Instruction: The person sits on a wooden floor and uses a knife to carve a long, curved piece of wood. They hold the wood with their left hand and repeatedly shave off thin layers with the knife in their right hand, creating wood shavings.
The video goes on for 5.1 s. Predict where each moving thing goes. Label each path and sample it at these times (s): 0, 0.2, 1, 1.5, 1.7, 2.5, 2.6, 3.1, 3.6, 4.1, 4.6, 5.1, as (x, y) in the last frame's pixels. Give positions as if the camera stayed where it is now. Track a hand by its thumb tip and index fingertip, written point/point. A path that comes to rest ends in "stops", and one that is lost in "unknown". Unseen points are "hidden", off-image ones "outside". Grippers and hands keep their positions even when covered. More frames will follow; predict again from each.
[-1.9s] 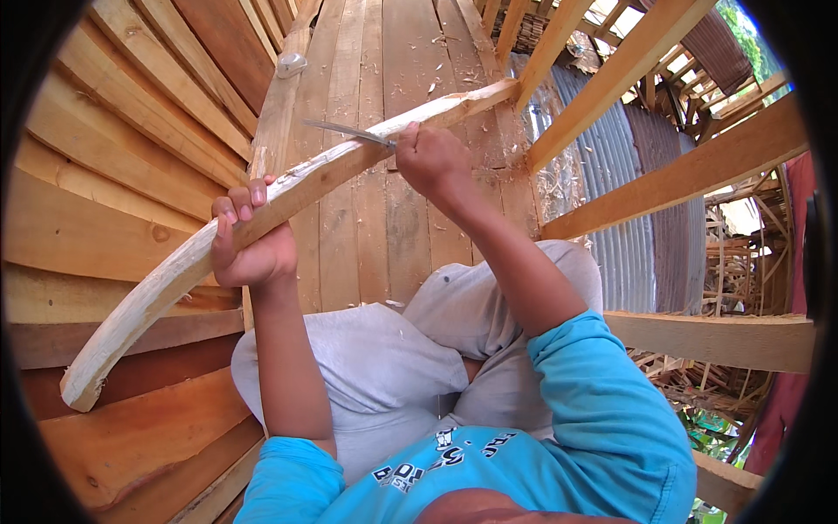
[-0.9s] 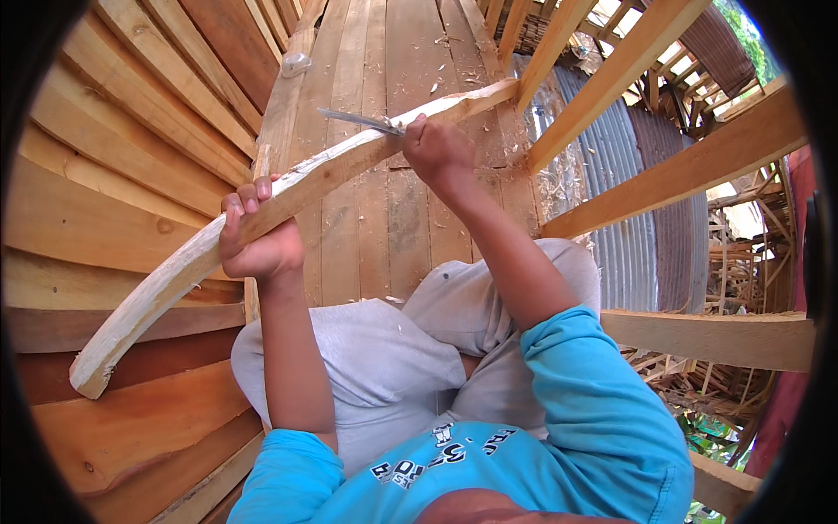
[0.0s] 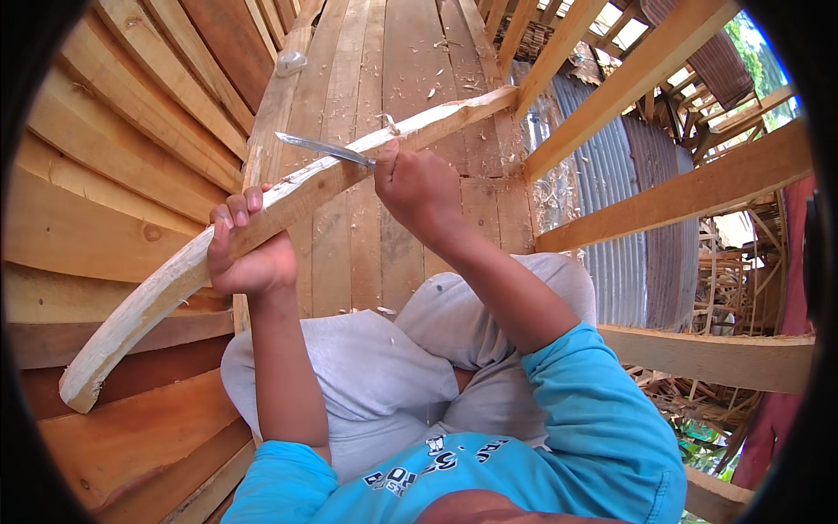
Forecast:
metal carving knife: (343, 153) (383, 120) (391, 123) (391, 121) (393, 124) (361, 143) (401, 129) (411, 120) (371, 140) (428, 118) (369, 143) (452, 110)
left hand: (218, 228)/(226, 230) (218, 225)/(227, 228) (218, 225)/(228, 227) (215, 227)/(225, 228) (217, 225)/(228, 224) (219, 221)/(229, 222) (217, 219)/(226, 220) (221, 212)/(231, 214) (219, 220)/(227, 224) (231, 201)/(243, 206) (222, 209)/(234, 214) (232, 201)/(243, 207)
right hand: (389, 149)/(403, 182) (420, 127)/(427, 161) (431, 130)/(437, 153) (438, 125)/(440, 151) (436, 127)/(437, 151) (412, 141)/(414, 168) (434, 137)/(434, 163) (448, 134)/(443, 160) (413, 144)/(417, 176) (460, 118)/(459, 146) (421, 133)/(428, 161) (481, 113)/(478, 134)

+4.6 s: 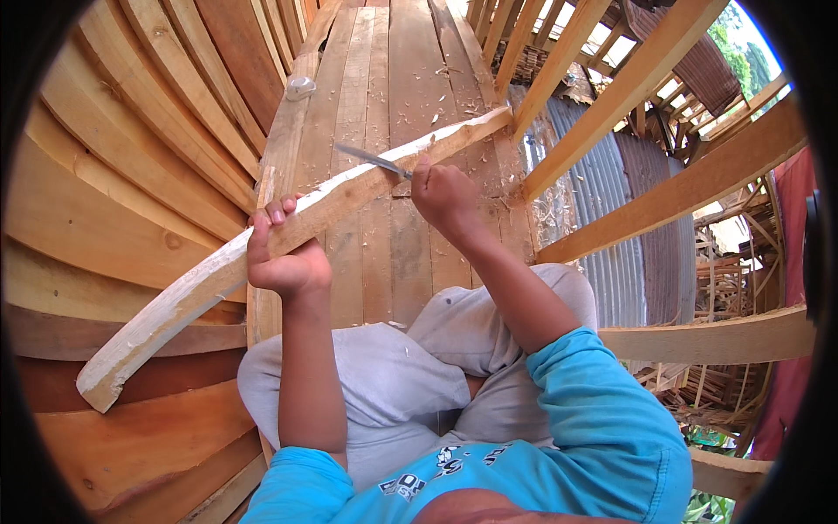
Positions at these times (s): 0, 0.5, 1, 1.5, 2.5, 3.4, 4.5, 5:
long pale wooden stick: (308, 215) (318, 208) (316, 208) (311, 214) (332, 213) (316, 220) stops
metal carving knife: (384, 164) (458, 132) (460, 134) (425, 145) (547, 107) (492, 129) (472, 121) (498, 129)
left hand: (255, 217)/(265, 223) (265, 210)/(275, 216) (265, 211)/(273, 219) (259, 216)/(267, 223) (273, 241)/(281, 238) (256, 250)/(256, 244) (253, 249)/(254, 247) unknown
right hand: (432, 154)/(437, 180) (485, 135)/(482, 155) (478, 140)/(477, 159) (460, 143)/(462, 162) (560, 116)/(546, 142) (499, 141)/(501, 150) (477, 134)/(480, 156) (496, 116)/(499, 141)

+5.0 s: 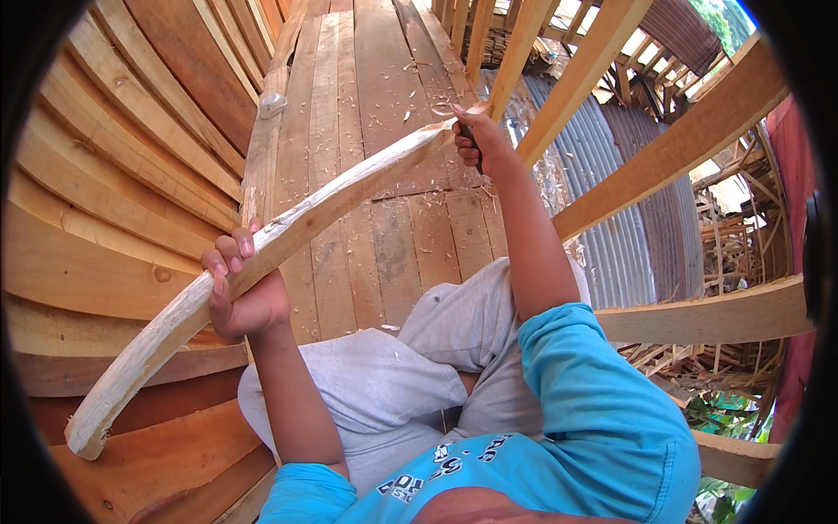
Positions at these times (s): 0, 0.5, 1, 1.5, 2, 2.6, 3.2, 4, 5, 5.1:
metal carving knife: (458, 121) (470, 102) (520, 92) hidden hidden (424, 137) (368, 155) (427, 137) (426, 132) (431, 129)
right hand: (455, 107)/(462, 132) (464, 97)/(465, 123) (512, 114)/(512, 102) (526, 142)/(529, 146) (519, 133)/(524, 130) (437, 144)/(445, 165) (404, 149)/(415, 173) (447, 140)/(446, 158) (455, 134)/(459, 149) (460, 133)/(465, 147)

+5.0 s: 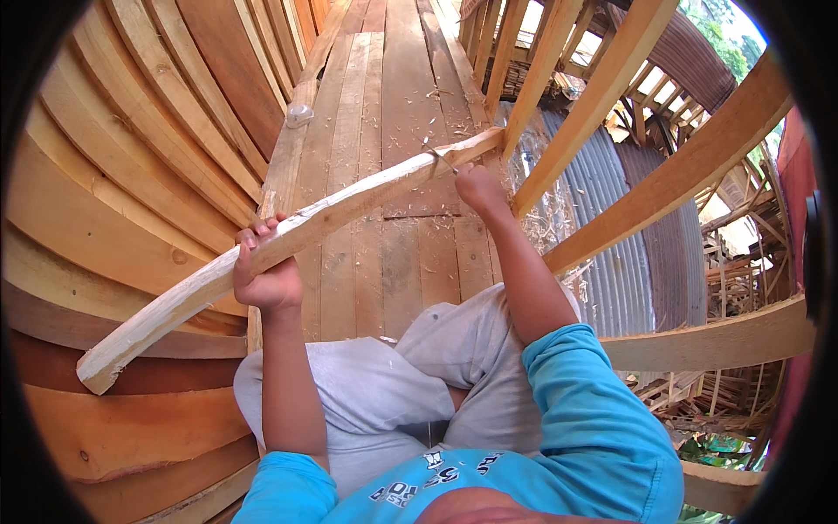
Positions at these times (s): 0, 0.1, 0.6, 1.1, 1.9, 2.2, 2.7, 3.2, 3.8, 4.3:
long pale wooden stick: (291, 233) (294, 232) (288, 243) (267, 232) (288, 219) (282, 227) (280, 231) (281, 234) (290, 229) (287, 230)
metal carving knife: (441, 159) (445, 156) (436, 164) (425, 156) (430, 162) (429, 165) (424, 164) (424, 161) (425, 159) (394, 172)
left hand: (241, 245)/(248, 244) (239, 242)/(249, 242) (230, 252)/(237, 248) (218, 239)/(212, 237) (256, 238)/(246, 231) (257, 243)/(251, 232) (263, 241)/(257, 234) (250, 258)/(244, 252) stops
right hand: (467, 163)/(471, 177) (472, 162)/(477, 176) (445, 166)/(461, 186) (433, 166)/(445, 192) (438, 173)/(440, 199) (437, 180)/(440, 202) (432, 181)/(434, 196) (434, 183)/(436, 197) (439, 170)/(445, 193) (423, 176)/(429, 197)

